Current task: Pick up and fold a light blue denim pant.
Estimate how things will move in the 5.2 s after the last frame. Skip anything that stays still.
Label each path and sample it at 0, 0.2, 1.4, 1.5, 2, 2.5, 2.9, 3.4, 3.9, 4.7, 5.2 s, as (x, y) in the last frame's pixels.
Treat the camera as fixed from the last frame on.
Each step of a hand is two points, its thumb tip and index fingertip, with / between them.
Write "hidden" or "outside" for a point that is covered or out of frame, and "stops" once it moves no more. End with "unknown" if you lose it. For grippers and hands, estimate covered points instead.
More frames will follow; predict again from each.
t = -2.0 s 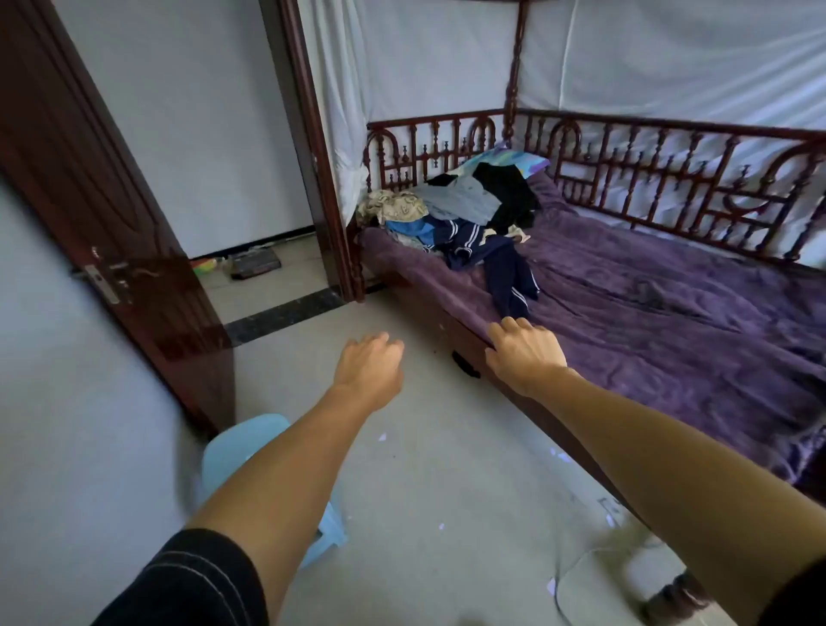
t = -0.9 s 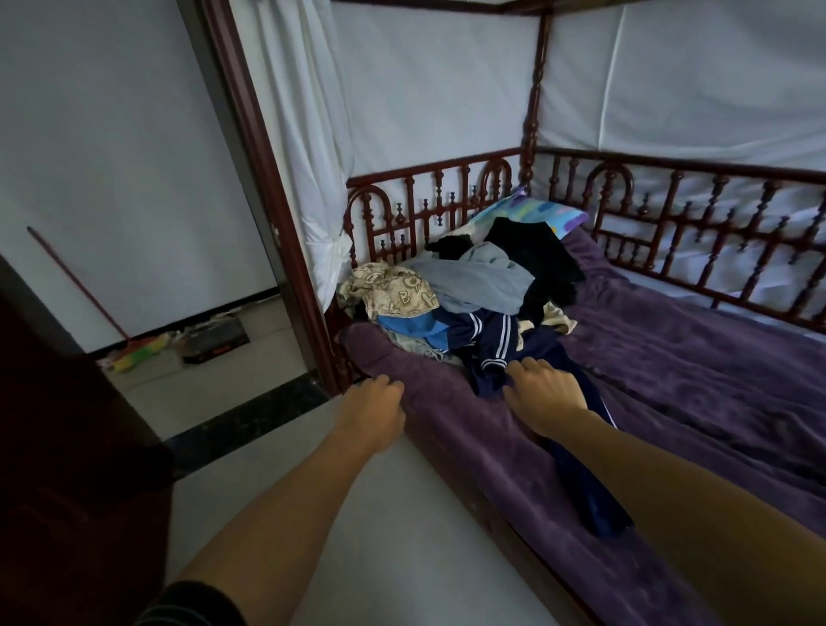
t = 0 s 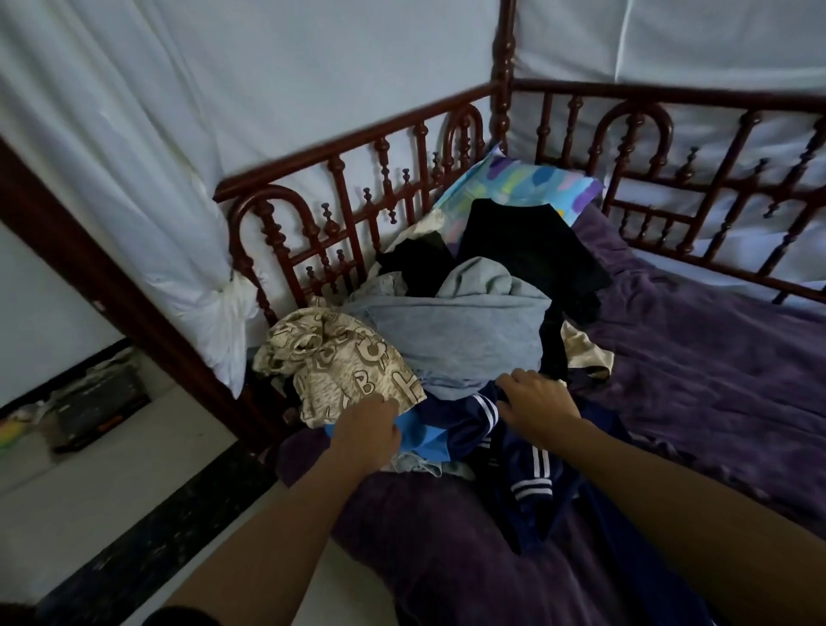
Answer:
light blue denim jeans: (458, 332) (458, 332) (501, 406) (492, 431) (459, 423) (487, 407) (460, 431) (513, 309) (704, 176) outside outside
left hand: (394, 420)/(390, 416) (390, 381)/(390, 375) (404, 398)/(407, 390) (396, 415)/(402, 408) (366, 369)/(365, 357) (410, 349)/(411, 350) (367, 382)/(362, 389) (437, 232)/(446, 229) (550, 17)/outside outside outside
right hand: (497, 398)/(503, 385) (465, 380)/(468, 361) (541, 458)/(540, 470) (520, 496)/(527, 503) (451, 422)/(459, 420) (501, 478)/(525, 480) (445, 381)/(471, 361) (595, 254)/(610, 252) outside unknown

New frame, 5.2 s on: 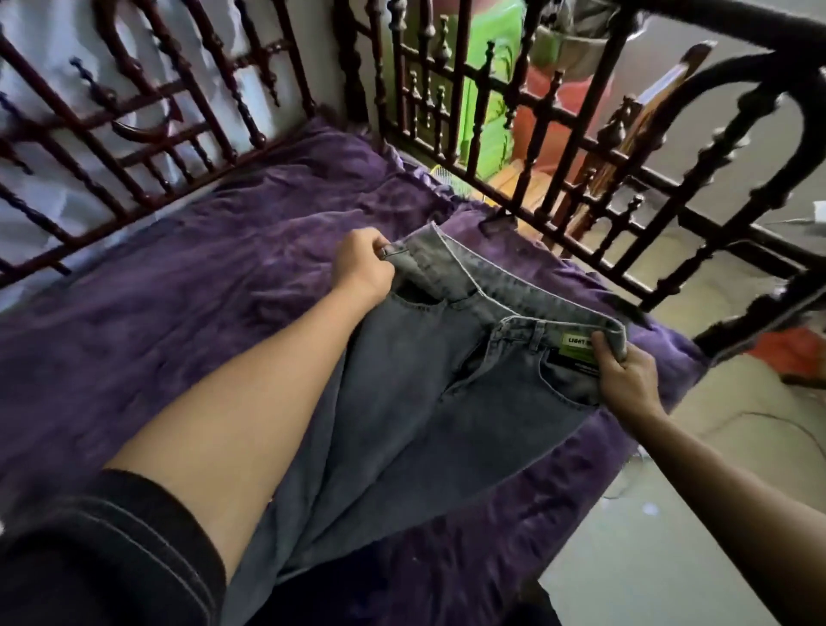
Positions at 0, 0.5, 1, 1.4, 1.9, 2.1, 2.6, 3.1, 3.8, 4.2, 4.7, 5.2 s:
light blue denim jeans: (413, 413) (490, 385) (434, 422) (399, 418) (375, 412) (376, 406) (342, 415) (348, 426) (378, 440) (385, 438) (417, 411) (430, 401)
left hand: (374, 265)/(389, 257) (463, 294)/(464, 283) (361, 481)/(333, 469) (282, 480)/(282, 477) (259, 509)/(206, 501) (234, 554)/(212, 527) (86, 540)/(89, 542) (245, 550)/(248, 496) outside outside (432, 547)/(433, 549) (460, 495)/(447, 469)
right hand: (593, 330)/(581, 352) (595, 343)/(601, 337) (435, 374)/(419, 359) (411, 340)/(410, 339) (358, 385)/(347, 371) (338, 455)/(316, 434) (298, 476)/(293, 465) (336, 530)/(341, 529) (388, 551)/(395, 528) (416, 533)/(393, 507) (529, 477)/(523, 468) (593, 388)/(569, 371)

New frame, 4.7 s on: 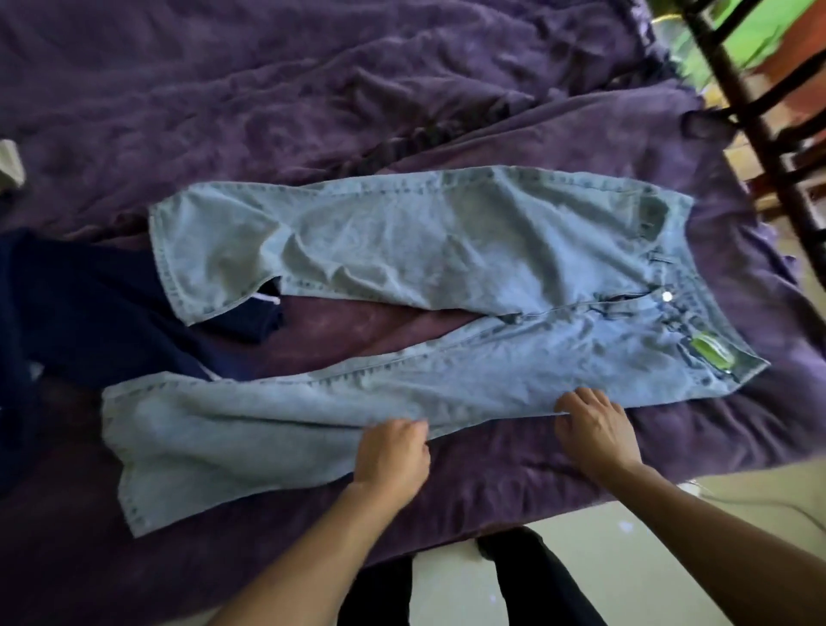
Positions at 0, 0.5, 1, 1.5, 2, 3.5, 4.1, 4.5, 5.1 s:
light blue denim jeans: (478, 290) (472, 292) (483, 326) (486, 294) (457, 275) (351, 257) (326, 245) (351, 241) (467, 256)
left hand: (419, 435)/(419, 437) (470, 404)/(470, 373) (461, 501)/(478, 510) (411, 265)/(407, 263) (421, 215)/(409, 206) (157, 221)/(159, 239) (125, 209)/(94, 194) (174, 179)/(163, 162) (331, 321)/(339, 304)
right hand: (563, 431)/(562, 419) (698, 385)/(679, 352) (722, 445)/(718, 424) (733, 261)/(723, 253) (652, 235)/(648, 209) (308, 220)/(307, 223) (326, 250)/(338, 232) (327, 272)/(337, 238) (438, 317)/(452, 290)

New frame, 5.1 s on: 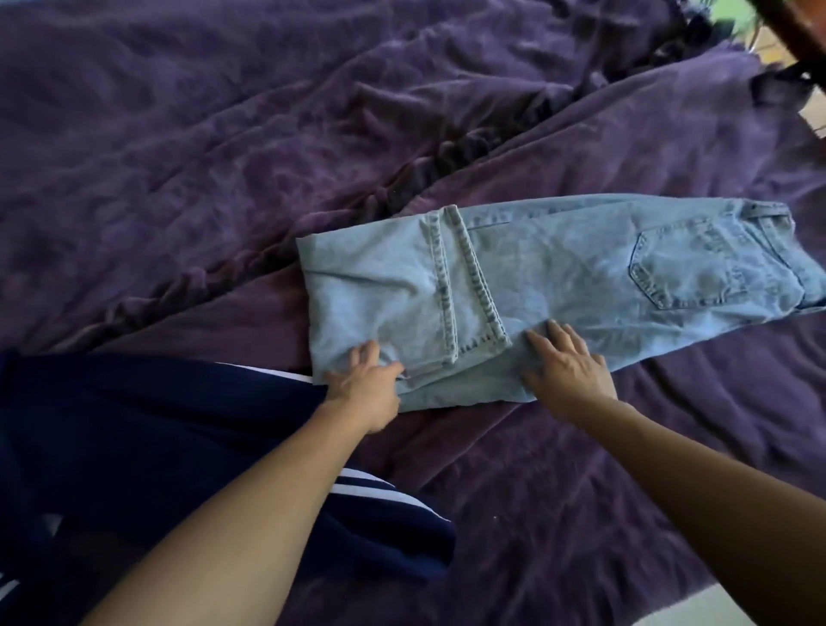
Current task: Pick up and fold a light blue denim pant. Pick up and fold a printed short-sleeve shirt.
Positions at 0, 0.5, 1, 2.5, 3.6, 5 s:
light blue denim jeans: (542, 287) (524, 294) (559, 281) (403, 307) (525, 299) (727, 244)
left hand: (399, 394)/(400, 367) (580, 340)/(571, 318) (597, 334)/(582, 319) (278, 390)/(287, 378) (502, 270)/(488, 239) (772, 394)/(738, 380)
right hand: (521, 365)/(527, 328) (758, 259)/(800, 234) (774, 230)/(779, 230) (326, 296)/(334, 282) (590, 261)/(620, 213) outside/(815, 306)

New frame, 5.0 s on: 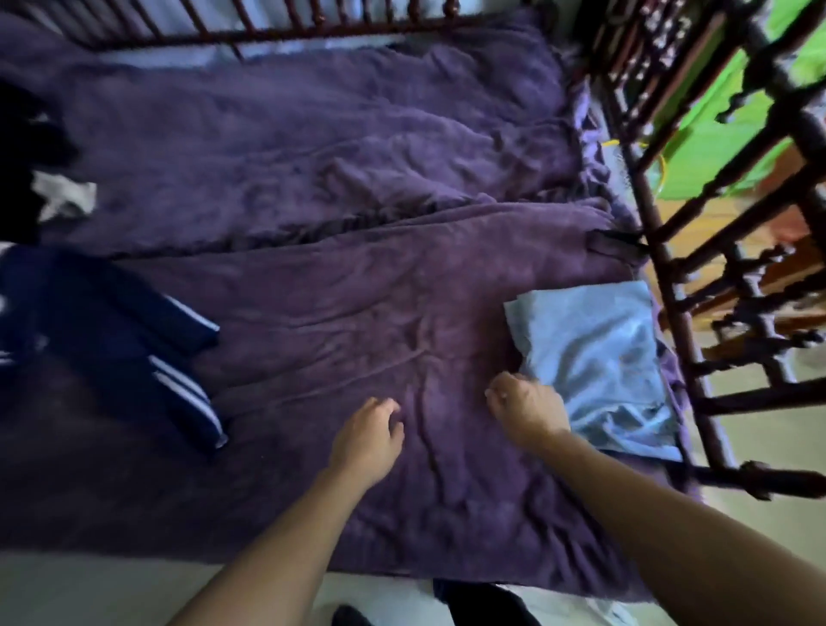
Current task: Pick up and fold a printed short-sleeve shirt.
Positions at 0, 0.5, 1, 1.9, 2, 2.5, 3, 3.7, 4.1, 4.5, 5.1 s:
left hand: (399, 418)/(397, 407) outside outside outside outside outside outside outside outside outside outside
right hand: (489, 388)/(495, 390) (161, 503)/(187, 498) (10, 436)/(33, 435) outside outside outside outside outside outside outside outside

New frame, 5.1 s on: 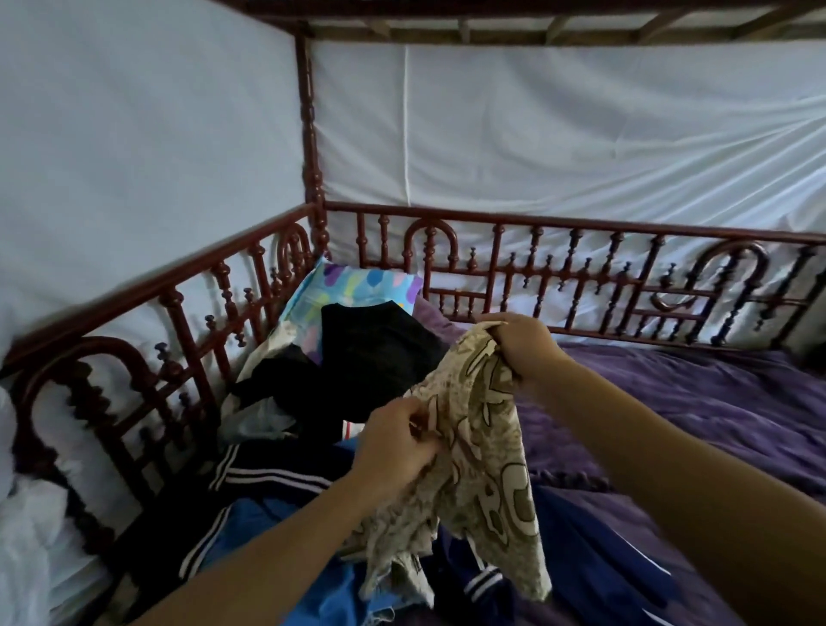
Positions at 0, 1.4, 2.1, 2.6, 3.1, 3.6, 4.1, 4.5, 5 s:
beige letter-print short-sleeve shirt: (465, 465) outside outside outside outside outside outside outside outside
left hand: (449, 437)/(439, 421) (795, 438)/(788, 424) outside outside (688, 517)/(671, 515) (665, 480)/(666, 479) (705, 602)/(679, 589) outside outside
right hand: (489, 333)/(471, 332) outside outside outside outside outside outside/(819, 602) outside outside

